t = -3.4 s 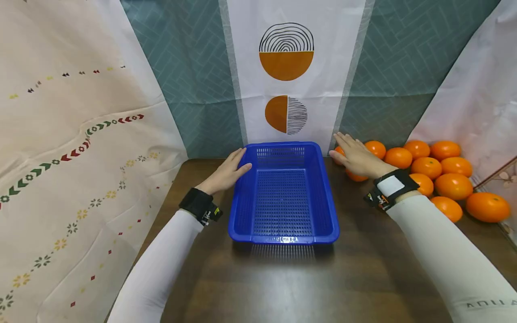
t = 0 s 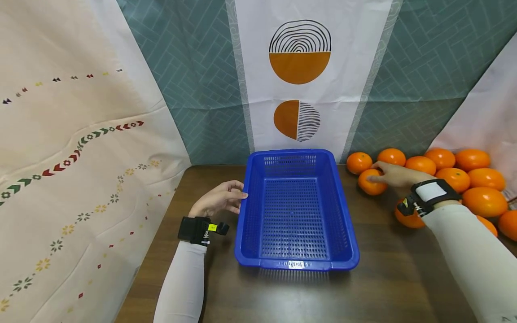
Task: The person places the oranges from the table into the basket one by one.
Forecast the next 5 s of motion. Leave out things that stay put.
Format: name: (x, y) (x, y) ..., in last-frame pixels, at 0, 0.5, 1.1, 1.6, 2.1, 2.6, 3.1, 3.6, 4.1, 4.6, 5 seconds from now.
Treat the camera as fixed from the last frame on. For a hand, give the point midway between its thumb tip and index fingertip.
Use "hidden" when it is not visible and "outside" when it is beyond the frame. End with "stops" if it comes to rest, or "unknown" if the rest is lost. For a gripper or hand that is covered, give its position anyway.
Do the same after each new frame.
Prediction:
orange: (372, 182) (374, 176) (375, 168) (359, 152) (334, 151) (303, 159) (280, 171) (276, 176) (276, 179) stops

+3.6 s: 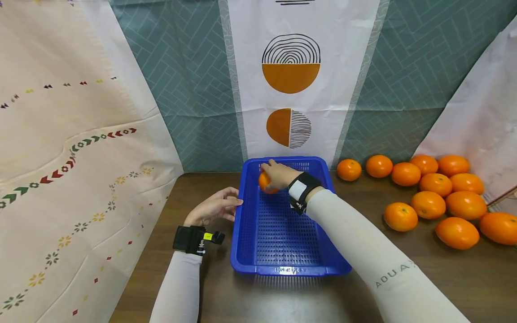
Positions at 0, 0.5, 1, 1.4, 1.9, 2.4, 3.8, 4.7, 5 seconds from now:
right hand: (260, 181) (259, 184) (261, 182) (277, 169) (313, 157) (341, 154) (345, 160) (339, 166) (338, 159)

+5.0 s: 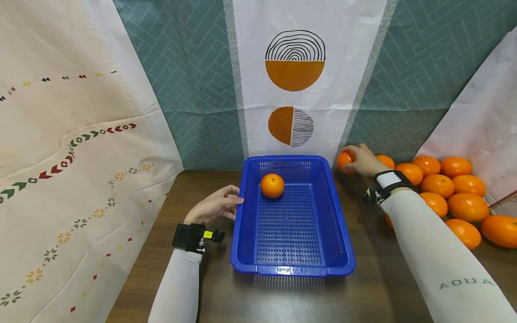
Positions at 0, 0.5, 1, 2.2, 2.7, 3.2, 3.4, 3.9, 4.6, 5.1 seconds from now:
orange: (347, 162) (335, 146) (313, 148) (300, 178) (298, 182) (292, 184) stops
right hand: (341, 159) (330, 142) (307, 146) (291, 176) (290, 180) (284, 183) (283, 182) (294, 167) (351, 160) (378, 182)

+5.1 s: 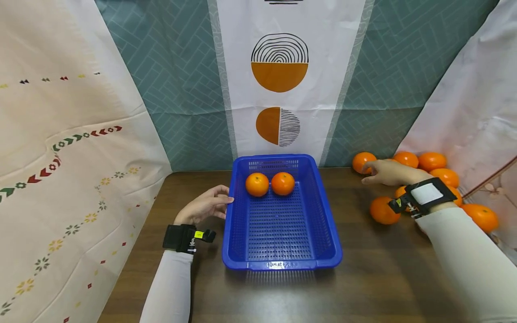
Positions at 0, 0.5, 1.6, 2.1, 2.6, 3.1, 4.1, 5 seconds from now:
orange: (385, 211) (386, 210) hidden (346, 164) (337, 160) (311, 166) (298, 191) (296, 202)
right hand: (361, 179) (375, 206) unknown

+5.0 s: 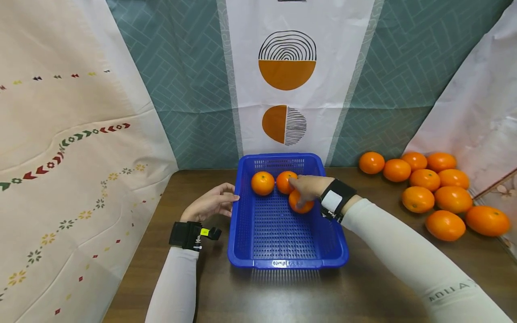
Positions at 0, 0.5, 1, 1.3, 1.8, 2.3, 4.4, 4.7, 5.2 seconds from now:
orange: (418, 199) (418, 199) (418, 199) (418, 199) (418, 199) (418, 199) (403, 186) (382, 162) (330, 165)
right hand: (290, 199) (290, 190) (305, 168) (316, 157) (338, 146) (372, 138) (398, 185) (376, 160) (325, 164)

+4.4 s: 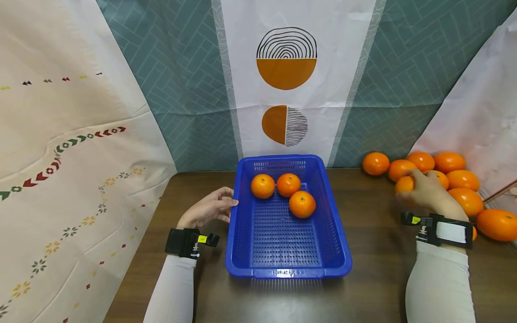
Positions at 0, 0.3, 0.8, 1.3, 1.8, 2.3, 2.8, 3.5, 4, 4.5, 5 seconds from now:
orange: (410, 189) (387, 165) (331, 169) (312, 182) (298, 187) (282, 188) (276, 201) stops
right hand: (404, 188) (381, 162) (326, 167) (305, 180) (289, 188) (273, 190) (268, 202) (268, 197) (277, 187) (303, 160) (353, 150)

